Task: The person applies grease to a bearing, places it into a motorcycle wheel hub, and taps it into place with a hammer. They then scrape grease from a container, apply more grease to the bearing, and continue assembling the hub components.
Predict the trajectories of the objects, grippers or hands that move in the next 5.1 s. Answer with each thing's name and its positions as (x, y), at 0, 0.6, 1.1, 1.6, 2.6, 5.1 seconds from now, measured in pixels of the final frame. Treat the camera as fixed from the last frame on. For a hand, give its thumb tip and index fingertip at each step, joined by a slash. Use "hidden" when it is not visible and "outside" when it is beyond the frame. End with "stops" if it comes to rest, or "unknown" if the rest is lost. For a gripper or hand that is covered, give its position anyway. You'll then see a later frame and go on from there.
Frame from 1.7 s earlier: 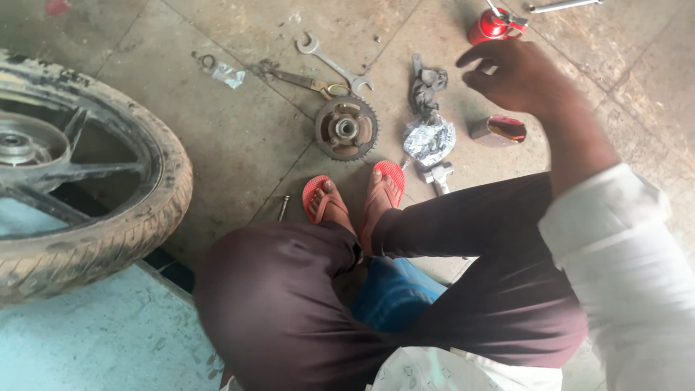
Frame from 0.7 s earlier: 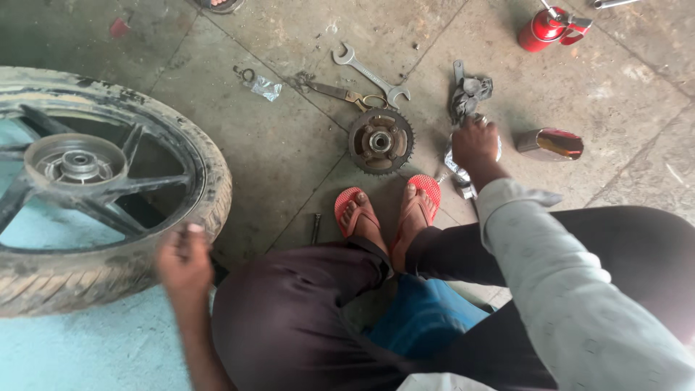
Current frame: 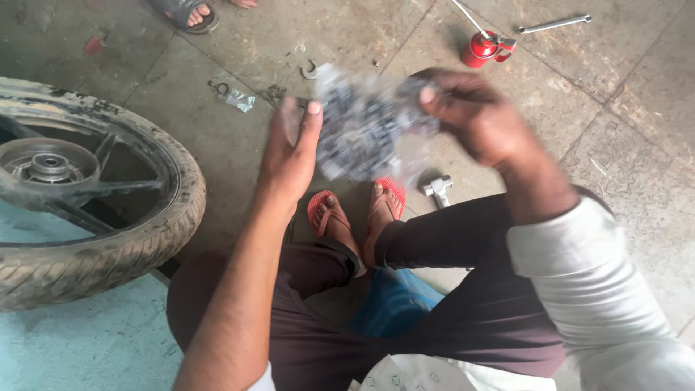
motorcycle wheel with tyre: (54, 185) (54, 185) (54, 185) (54, 185) (54, 185) (120, 184)
printed clear plastic bag: (361, 126) (331, 137) (336, 155) (307, 154) (257, 261) (257, 261)
black segmented rubber damper ring: hidden hidden hidden (391, 133) (357, 138) (344, 172)
left hand: (312, 103)/(307, 95) (268, 109)/(279, 120) (284, 113)/(290, 118) (224, 119)/(230, 125) (166, 246)/(152, 240) (74, 136)/outside
right hand: (424, 97)/(407, 100) (380, 135)/(378, 125) (363, 160)/(356, 147) (402, 140)/(390, 128) (372, 141)/(360, 124) (353, 166)/(354, 159)

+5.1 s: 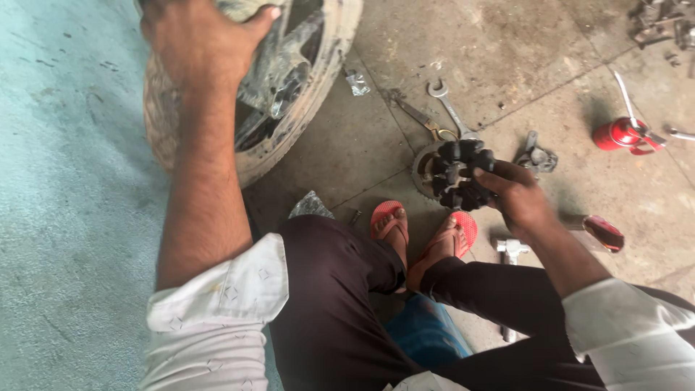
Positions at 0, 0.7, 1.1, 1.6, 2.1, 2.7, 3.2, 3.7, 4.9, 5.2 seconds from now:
motorcycle wheel with tyre: (258, 76) (255, 52) (285, 39) (311, 57) (284, 93) (344, 79) (255, 87) (265, 115) (271, 105) (257, 105)
black segmented rubber damper ring: (464, 175) (489, 198) (502, 210) (502, 210) (502, 210) (510, 206) (501, 117) (358, 103) (406, 177) (406, 177)
dark grey rag: (538, 160) (538, 160) (538, 160) (538, 160) (538, 160) (538, 160) (538, 160) (538, 160) (536, 127) (375, 102)
left hand: (270, 12)/outside (254, 31)/outside (305, 57)/outside (344, 82)/outside (304, 79)/outside (519, 175)/(495, 107) (193, 3)/outside (220, 98)/(105, 32) (227, 77)/(160, 16) (213, 79)/outside
right hand: (479, 174)/(475, 168) (488, 224)/(497, 220) (355, 111)/(342, 102) (346, 58)/(314, 51) (407, 115)/(416, 93) (489, 224)/(499, 207) (490, 129)/(511, 129) (343, 114)/(359, 104) (523, 126)/(533, 127) (381, 104)/(385, 93)

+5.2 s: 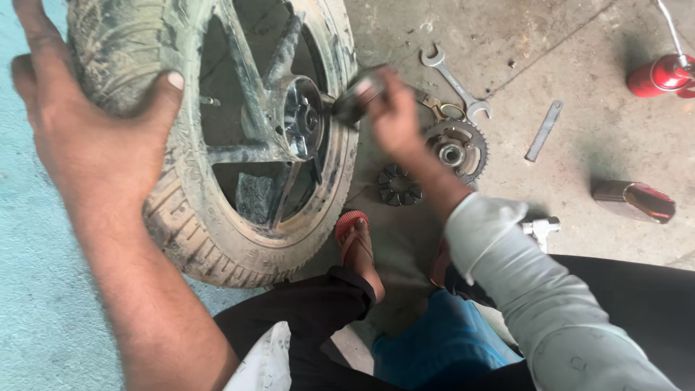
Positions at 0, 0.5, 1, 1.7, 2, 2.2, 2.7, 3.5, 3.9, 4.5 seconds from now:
motorcycle wheel with tyre: (228, 125) (229, 126) (235, 127) (237, 127) (235, 133) (232, 141) (234, 143) (235, 131) stops
black segmented rubber damper ring: (400, 185) (400, 185) (400, 185) (400, 185) (400, 185) (400, 185) (391, 167) (320, 125) (312, 116) (304, 118)
dark grey rag: (358, 98) (307, 110) (327, 124) (331, 169) (377, 112) (375, 101) stops
left hand: (166, 111)/(31, 32) (170, 115)/(29, 36) (182, 106)/(42, 20) (179, 110)/(51, 25) (178, 114)/(70, 43) (173, 114)/(96, 59) (175, 118)/(95, 61) (156, 113)/(35, 40) (157, 117)/(42, 47) (156, 119)/(42, 50)
right hand: (365, 98)/(368, 84) (319, 118)/(314, 101) (316, 123)/(325, 104) (334, 141)/(334, 129) (382, 125)/(392, 101) (397, 151)/(397, 145) (392, 176)/(394, 158) (334, 106)/(331, 106) (320, 115)/(331, 114) (312, 127)/(328, 92)

